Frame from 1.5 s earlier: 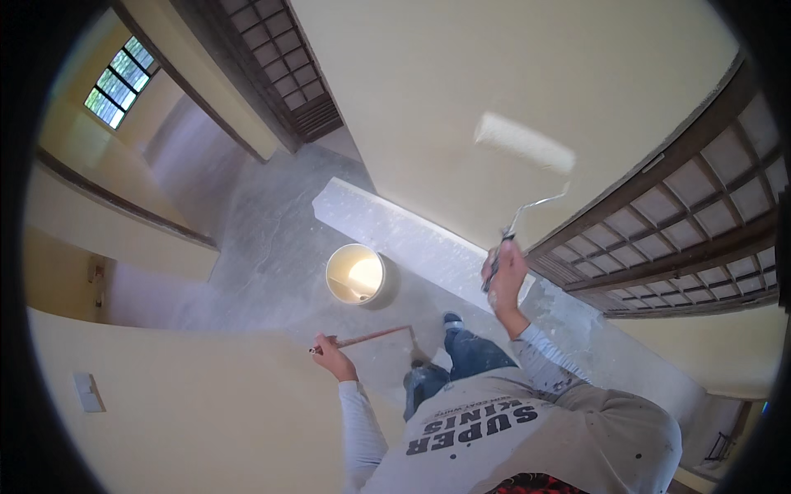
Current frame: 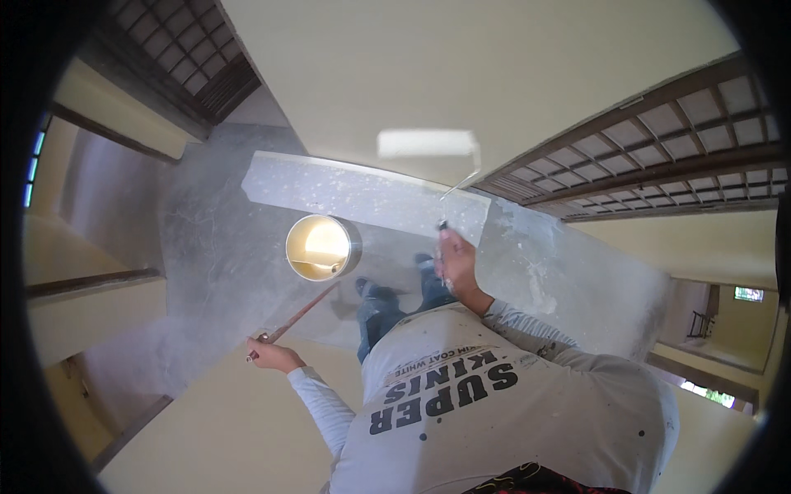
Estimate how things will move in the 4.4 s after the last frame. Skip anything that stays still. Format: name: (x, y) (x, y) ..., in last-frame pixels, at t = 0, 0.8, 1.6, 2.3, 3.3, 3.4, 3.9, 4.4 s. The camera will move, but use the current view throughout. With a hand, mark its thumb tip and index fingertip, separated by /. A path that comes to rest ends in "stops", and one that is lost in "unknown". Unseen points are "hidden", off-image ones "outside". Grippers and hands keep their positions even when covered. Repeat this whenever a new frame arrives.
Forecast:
white paint roller with black handle: (445, 179) (427, 205) (359, 222) (321, 254) (324, 250) (329, 240) (318, 246) (318, 246)
red paint-spattered pole: (294, 320) (289, 313) (283, 313) (286, 323) (294, 323) (292, 320) (274, 305) (304, 278)
left hand: (249, 339)/(260, 337) (240, 325)/(253, 328) (246, 341)/(267, 345) (240, 364)/(257, 367) (236, 354)/(248, 347) (235, 353)/(246, 346) (232, 348)/(251, 352) (275, 283)/(290, 303)
right hand: (445, 230)/(438, 246) (425, 245)/(422, 260) (384, 247)/(384, 245) (332, 253)/(333, 256) (333, 242)/(334, 243) (333, 237)/(334, 239) (367, 248)/(367, 251) (393, 287)/(385, 272)

